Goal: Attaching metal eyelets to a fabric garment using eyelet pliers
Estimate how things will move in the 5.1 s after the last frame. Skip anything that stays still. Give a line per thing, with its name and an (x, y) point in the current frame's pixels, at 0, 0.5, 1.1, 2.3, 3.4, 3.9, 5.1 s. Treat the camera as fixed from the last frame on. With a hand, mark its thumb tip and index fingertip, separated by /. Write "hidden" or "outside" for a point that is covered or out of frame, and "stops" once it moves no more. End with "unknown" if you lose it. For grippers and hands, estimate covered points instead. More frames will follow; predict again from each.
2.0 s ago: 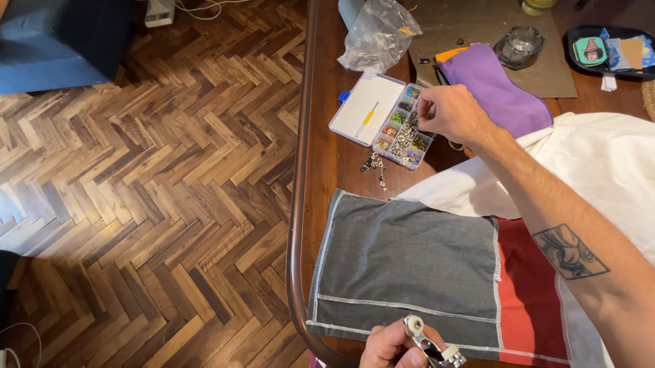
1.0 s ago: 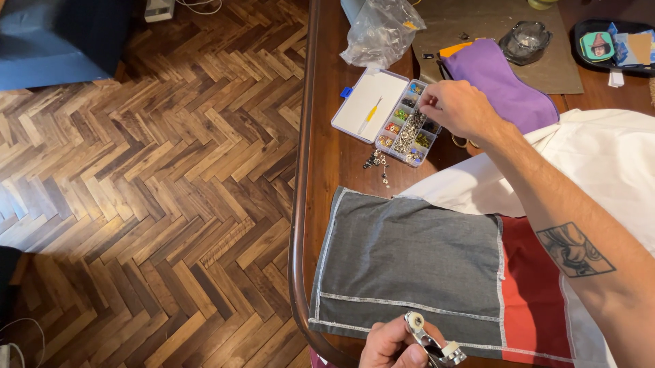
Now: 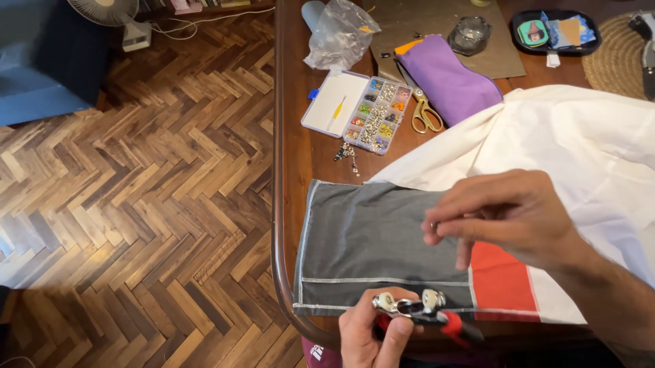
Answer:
red-handled eyelet pliers: (422, 313) (415, 293) (436, 315) (437, 299) (444, 290) (442, 287) outside
small metal eyelet: (432, 226) (451, 284) (472, 348) hidden hidden (462, 274) hidden
left hand: (406, 315)/(414, 299) (409, 302)/(406, 294) (451, 325)/(429, 324) (425, 308)/(434, 306) (454, 310)/(447, 300) (442, 303)/(430, 289) outside
right hand: (441, 235)/(429, 220) (466, 311)/(473, 301) (501, 329)/(503, 357) (461, 304)/(493, 296) (471, 287)/(475, 277) (455, 286)/(452, 254) outside

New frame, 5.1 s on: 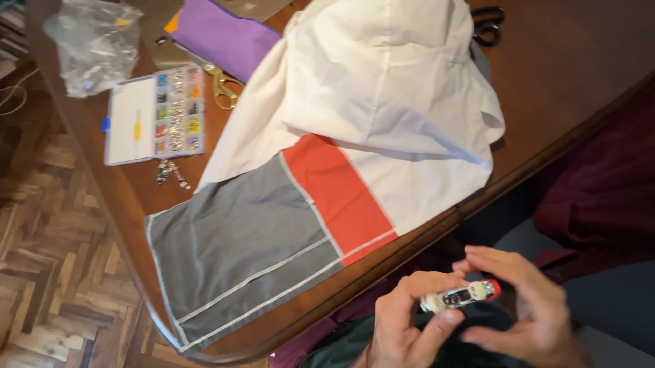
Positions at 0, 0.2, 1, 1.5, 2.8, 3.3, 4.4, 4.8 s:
red-handled eyelet pliers: (463, 296) (493, 287) (497, 235) (505, 244) (504, 246) (487, 231) (487, 221) (489, 224)
left hand: (458, 311)/(453, 281) (473, 279)/(488, 266) (500, 242)/(488, 240) (523, 249)/(508, 240) (446, 186)/(455, 178) (450, 184)/(452, 181) (449, 190)/(457, 184) (465, 200)/(458, 182)
right hand: (462, 336)/(475, 260) (529, 323)/(475, 255) (486, 310)/(520, 228) (471, 285)/(516, 221) (499, 266)/(480, 238) (483, 247)/(473, 255) (483, 229)/(480, 249) (479, 231)/(483, 256)

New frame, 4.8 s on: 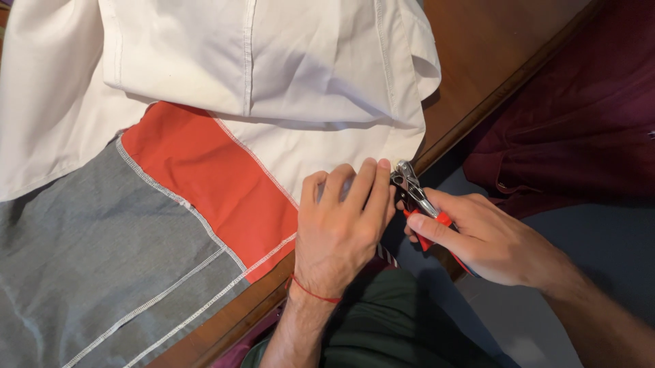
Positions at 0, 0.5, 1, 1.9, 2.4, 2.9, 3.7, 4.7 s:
red-handled eyelet pliers: (421, 204) (421, 205) (421, 203) (420, 203) (424, 199) (430, 203) (444, 214) (440, 209)
white, red and gray garment: (189, 121) (184, 120) (178, 120) (176, 131) stops
left hand: (392, 185)/(383, 161) (389, 165)/(380, 169) (380, 167)/(375, 164) (425, 270)/(396, 272) (470, 274)/(470, 232) (483, 272)/(476, 263) (490, 228)/(485, 224) (433, 233)/(438, 222)
right hand: (410, 217)/(415, 241) (411, 220)/(416, 235) (409, 225)/(441, 235) (411, 222)/(416, 230) (407, 220)/(434, 228) (412, 225)/(436, 235) (441, 258)/(422, 236) (418, 235)/(421, 241)

